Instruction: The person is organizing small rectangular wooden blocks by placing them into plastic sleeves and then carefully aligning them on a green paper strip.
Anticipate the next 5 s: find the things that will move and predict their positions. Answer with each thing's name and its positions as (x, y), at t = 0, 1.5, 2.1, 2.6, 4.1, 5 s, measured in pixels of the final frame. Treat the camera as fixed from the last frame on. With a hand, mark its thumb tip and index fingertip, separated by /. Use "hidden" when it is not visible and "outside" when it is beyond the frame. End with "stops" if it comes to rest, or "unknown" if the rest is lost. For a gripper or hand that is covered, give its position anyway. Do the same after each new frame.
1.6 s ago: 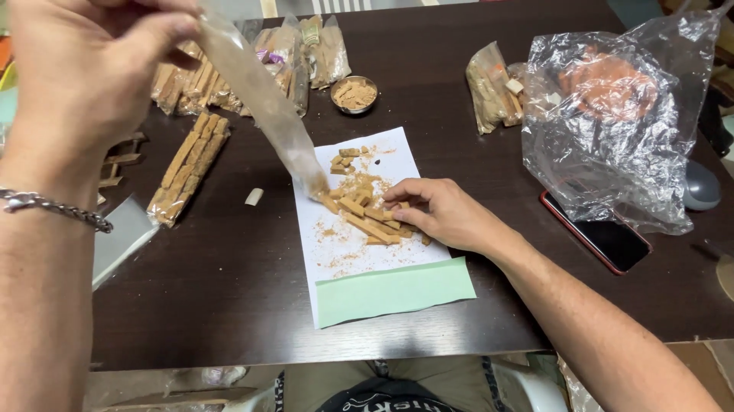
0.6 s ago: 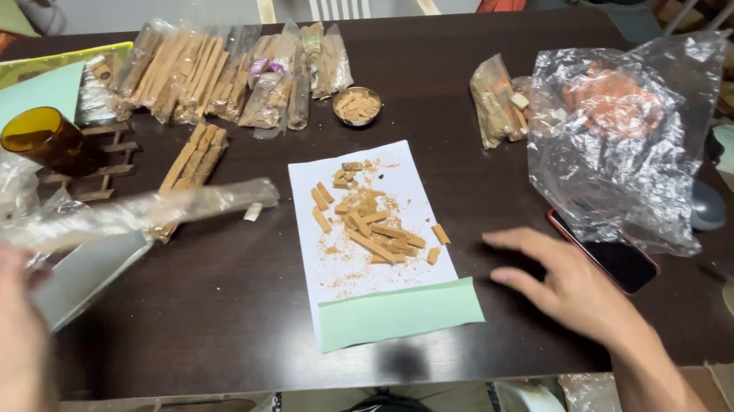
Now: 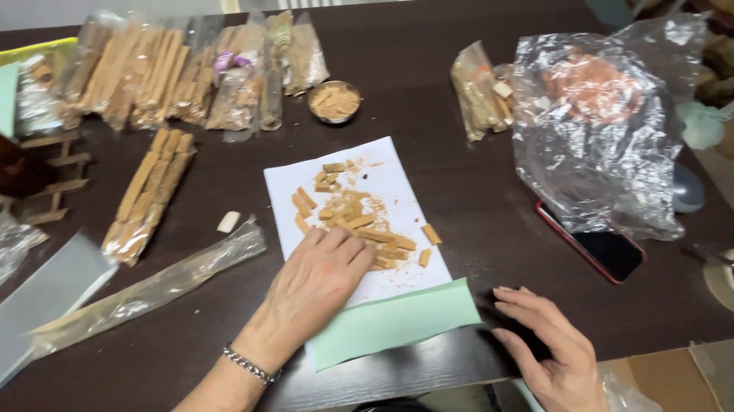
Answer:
long wooden block: hidden (431, 322) (435, 324) (439, 323) (450, 320) (450, 320)
small wooden block: (346, 232) (346, 232) (346, 232) (345, 229) (358, 354) (355, 352)
left hand: (357, 262)/(367, 254) (385, 337)/(406, 312) (388, 343)/(401, 317) (321, 269)/(365, 246) (353, 363)/(362, 335) (377, 253)/(389, 245)
right hand: (499, 330)/(498, 307) (447, 336)/(434, 321) (450, 339)/(439, 321) (463, 330)/(456, 309) (471, 343)/(467, 297) (418, 250)/(404, 228)

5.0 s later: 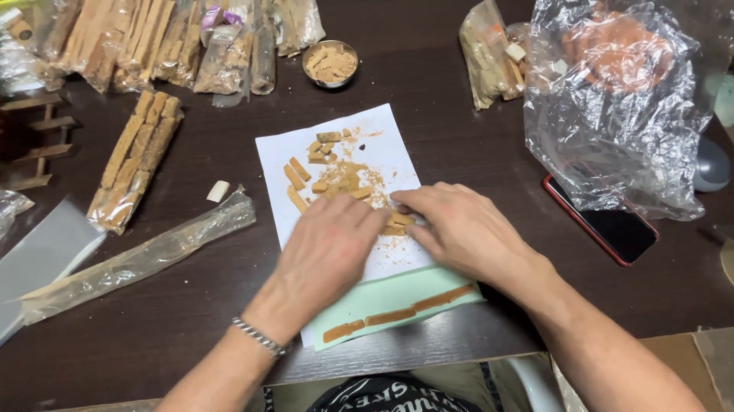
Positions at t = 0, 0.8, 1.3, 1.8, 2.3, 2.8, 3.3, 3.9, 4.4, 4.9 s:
small wooden block: (390, 230) (408, 293) (414, 293) (409, 292) (410, 294) (418, 298) (412, 300) stops
small wooden block: (401, 219) (445, 279) (444, 285) (445, 282) (444, 281) (448, 292) (452, 288) stops
small wooden block: (343, 232) (343, 232) (343, 232) (343, 232) (343, 232) (343, 232) (357, 265) (376, 308) stops
left hand: (370, 229)/(383, 222) (390, 300)/(405, 275) (402, 297)/(416, 276) (397, 291)/(416, 273) (397, 300)/(411, 284) (406, 299)/(419, 293) (355, 235)/(366, 236) (366, 311)/(381, 293) (363, 314)/(380, 291) (353, 282)/(363, 263)
right hand: (413, 227)/(400, 204) (484, 284)/(441, 267) (451, 293)/(434, 284) (426, 261)/(416, 232) (458, 337)/(444, 266) (452, 313)/(440, 277) (462, 320)/(458, 267) (471, 310)/(473, 269) stops

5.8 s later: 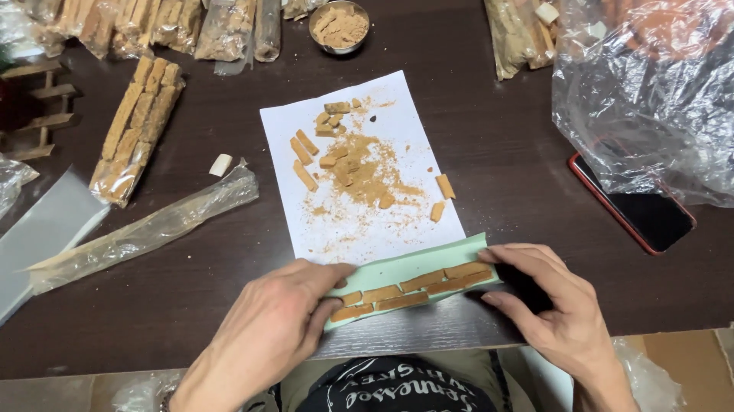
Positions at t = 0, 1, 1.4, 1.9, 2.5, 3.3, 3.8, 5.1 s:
small wooden block: (305, 176) (327, 189) (467, 250) (471, 252) (462, 263) stops
small wooden block: (300, 151) (300, 151) (300, 151) (300, 151) (309, 151) (426, 267) (425, 266) (419, 270)
small wooden block: (307, 142) (307, 142) (307, 142) (307, 142) (307, 142) (307, 142) (307, 142) (394, 274)
left hand: (338, 301)/(354, 270) (320, 191)/(313, 188) (450, 251)/(454, 254) (460, 251)/(442, 272) (297, 145)/(301, 139) (406, 281)/(404, 281) (398, 260)/(406, 256) (368, 287)/(391, 273)
right hand: (486, 293)/(492, 252) (496, 286)/(504, 246) (507, 278)/(515, 242) (512, 277)/(516, 242) (514, 277)/(521, 240) (470, 304)/(474, 251) (474, 299)/(479, 249) (421, 310)/(416, 258)

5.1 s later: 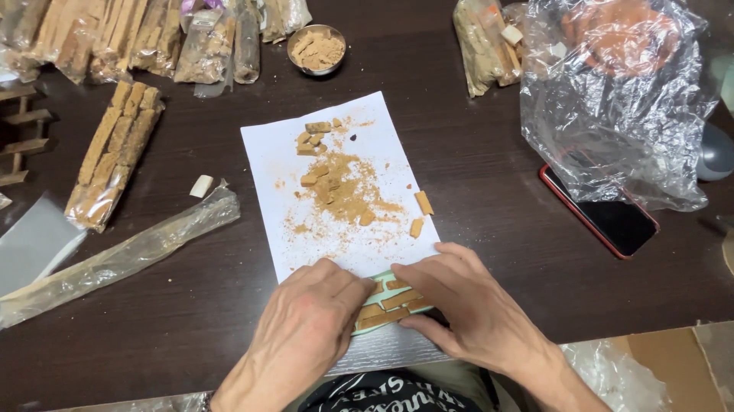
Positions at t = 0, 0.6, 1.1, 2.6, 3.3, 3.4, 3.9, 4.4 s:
small wooden block: (374, 288) (368, 301) stops
small wooden block: (423, 203) (423, 203) (423, 203) (414, 206) (312, 323) (313, 323) (318, 323) hidden
short wooden block: hidden hidden (335, 297) (340, 316) (340, 316) (340, 316) (340, 316) (347, 317)
left hand: (349, 302)/(371, 288) (302, 198)/(327, 184) (324, 308)/(342, 305) (409, 202)/(420, 195) (298, 338)/(312, 300) (301, 338)/(313, 300) (320, 339)/(319, 303) (349, 351)/(343, 306)
right hand: (401, 324)/(395, 272) (476, 304)/(501, 254) (481, 303)/(500, 260) (486, 301)/(506, 255) (475, 305)/(494, 249) (476, 305)/(493, 247) (467, 312)/(481, 257) (393, 337)/(377, 295)

